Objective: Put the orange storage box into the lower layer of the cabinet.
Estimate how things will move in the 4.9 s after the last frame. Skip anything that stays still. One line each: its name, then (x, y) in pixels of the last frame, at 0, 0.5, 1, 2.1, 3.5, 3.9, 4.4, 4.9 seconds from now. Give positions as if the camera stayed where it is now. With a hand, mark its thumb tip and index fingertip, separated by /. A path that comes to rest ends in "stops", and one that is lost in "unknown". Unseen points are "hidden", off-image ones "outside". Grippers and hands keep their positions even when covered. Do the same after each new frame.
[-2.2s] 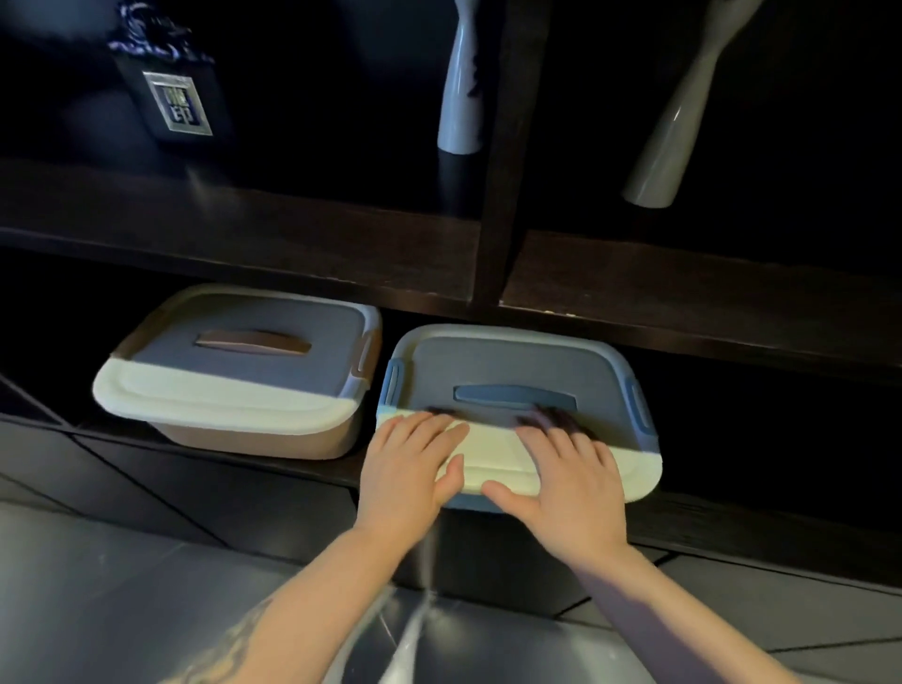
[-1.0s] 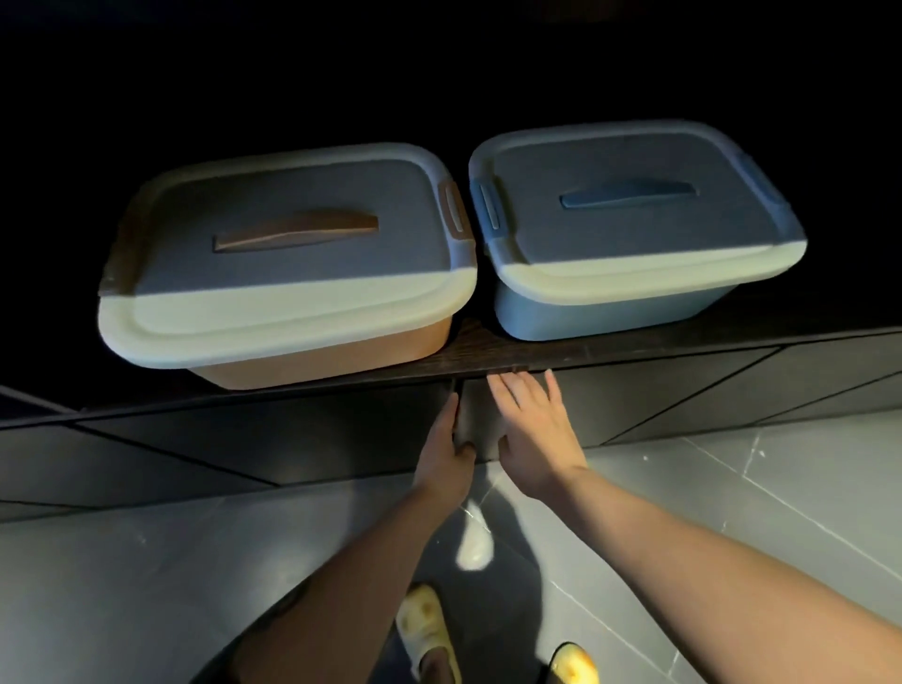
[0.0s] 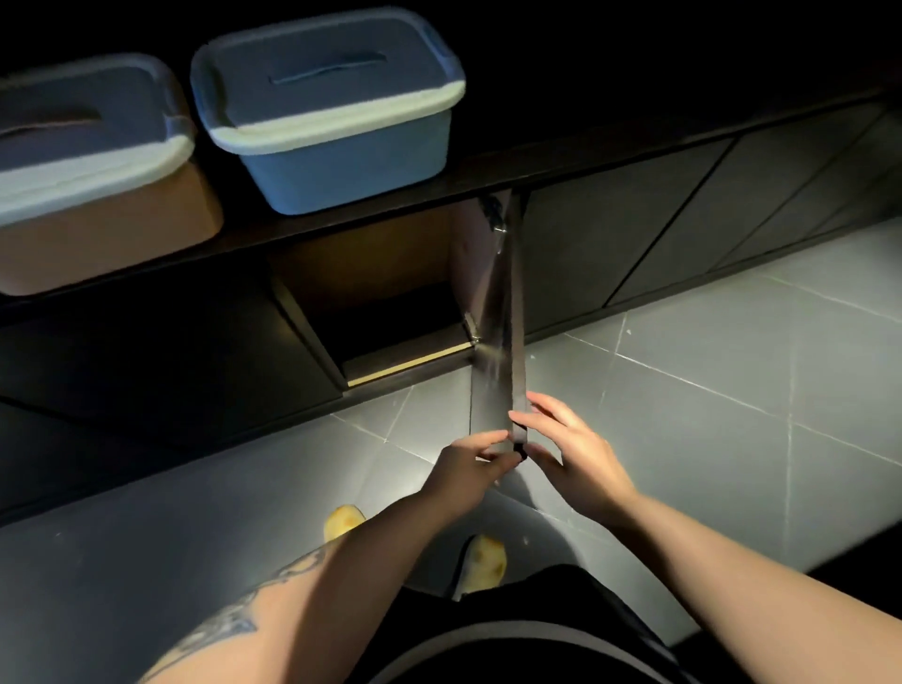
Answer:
orange storage box with white lid: (77, 169) (77, 169) (77, 169) (77, 169) (77, 169) (77, 169) (55, 171) (65, 184)
dark cabinet door: (502, 353) (569, 338) (618, 368) stops
dark cabinet door with wooden edge strip: (155, 388) (155, 388) (155, 388) (146, 373) outside outside stops
left hand: (518, 451)/(513, 431) (637, 448)/(628, 404) (320, 345)/(312, 315) (237, 316)/(223, 295) outside outside outside outside
right hand: (526, 444)/(512, 415) (680, 422)/(643, 378) (418, 387)/(399, 352) (249, 295)/(259, 307) outside (59, 230)/(11, 196) (116, 151)/(155, 151) (100, 144)/(165, 165)

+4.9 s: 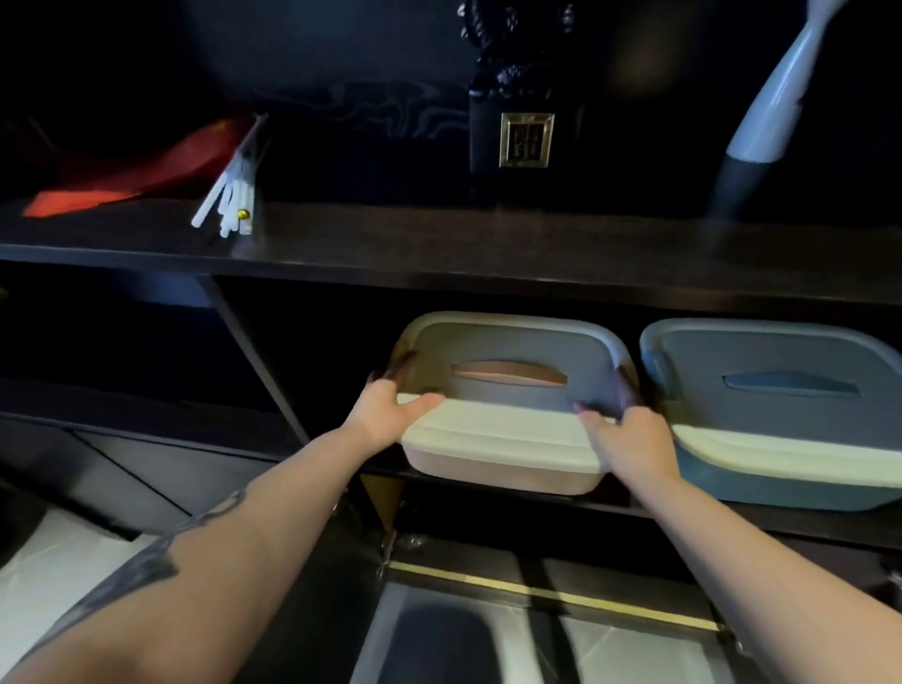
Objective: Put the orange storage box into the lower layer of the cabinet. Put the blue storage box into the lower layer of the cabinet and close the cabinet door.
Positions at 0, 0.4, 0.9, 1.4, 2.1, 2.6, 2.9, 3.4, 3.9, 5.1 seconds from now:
orange storage box with white lid: (510, 401) (516, 490) (493, 651) (510, 609) (499, 532) stops
blue storage box with white lid: (789, 412) (789, 412) (789, 412) (789, 412) (789, 412) (789, 412) (789, 412) (779, 413) (757, 423) (665, 648)
left hand: (440, 390)/(412, 401) (430, 487)/(396, 417) (405, 670)/(368, 587) (466, 615)/(446, 576) (462, 537)/(449, 528) (491, 586)/(494, 565) (576, 570)/(582, 540) (707, 415)/(684, 408) (694, 400)/(656, 365) (620, 644)/(594, 602)
right hand: (580, 403)/(605, 421) (602, 516)/(658, 463) (582, 671)/(628, 600) (550, 628)/(580, 588) (527, 549)/(545, 538) (533, 610)/(543, 574) (666, 612)/(671, 564) outside (870, 418)/(876, 391) (721, 659)/(732, 637)

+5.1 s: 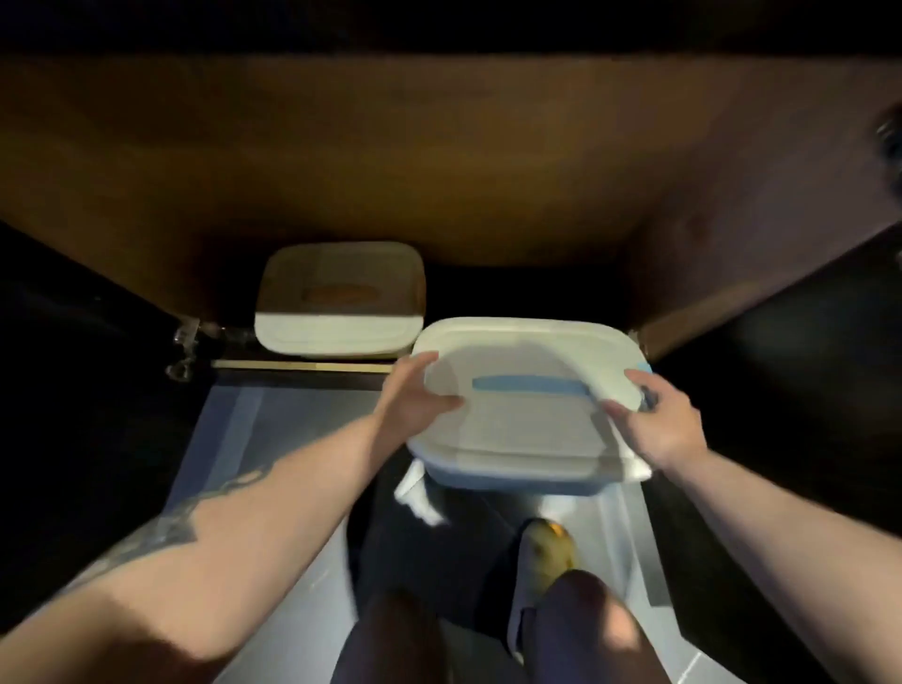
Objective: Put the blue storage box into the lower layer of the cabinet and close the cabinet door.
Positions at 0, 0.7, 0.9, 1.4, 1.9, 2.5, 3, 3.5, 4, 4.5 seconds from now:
blue storage box with white lid: (528, 402) (521, 338) (518, 314) (507, 296) stops
dark cabinet door: (803, 395) (803, 395) (803, 395) (803, 395) (803, 395) (803, 395) (803, 395) (803, 395) (803, 395) (848, 494)
dark cabinet door with wooden edge strip: (70, 395) (70, 395) (70, 395) (70, 395) (70, 395) hidden hidden hidden outside outside
left hand: (461, 405)/(435, 361) (496, 386)/(495, 358) (490, 358)/(490, 328) (458, 343)/(455, 328) outside unknown
right hand: (600, 404)/(622, 376) (528, 391)/(531, 362) (523, 363)/(529, 335) (500, 368)/(501, 338) outside unknown

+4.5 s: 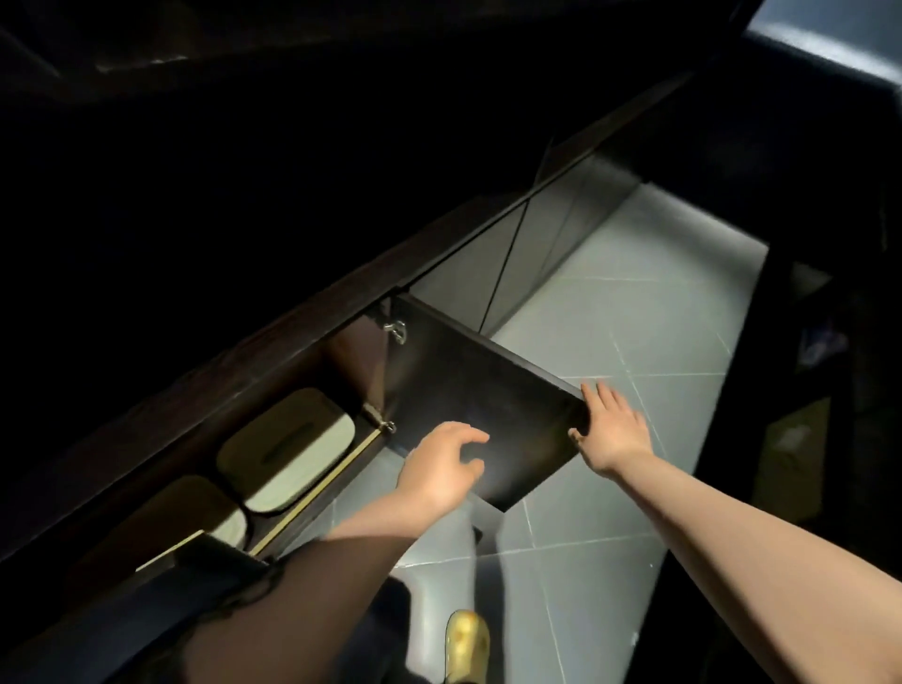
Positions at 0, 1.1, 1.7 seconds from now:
dark cabinet door: (476, 402) (372, 435) (316, 408)
dark cabinet door with wooden edge strip: (127, 621) (127, 621) outside
left hand: (478, 460)/(489, 435) (384, 578)/(368, 530) (193, 510)/(190, 551)
right hand: (571, 426)/(588, 382) (386, 575)/(374, 529) (247, 517)/(205, 462)

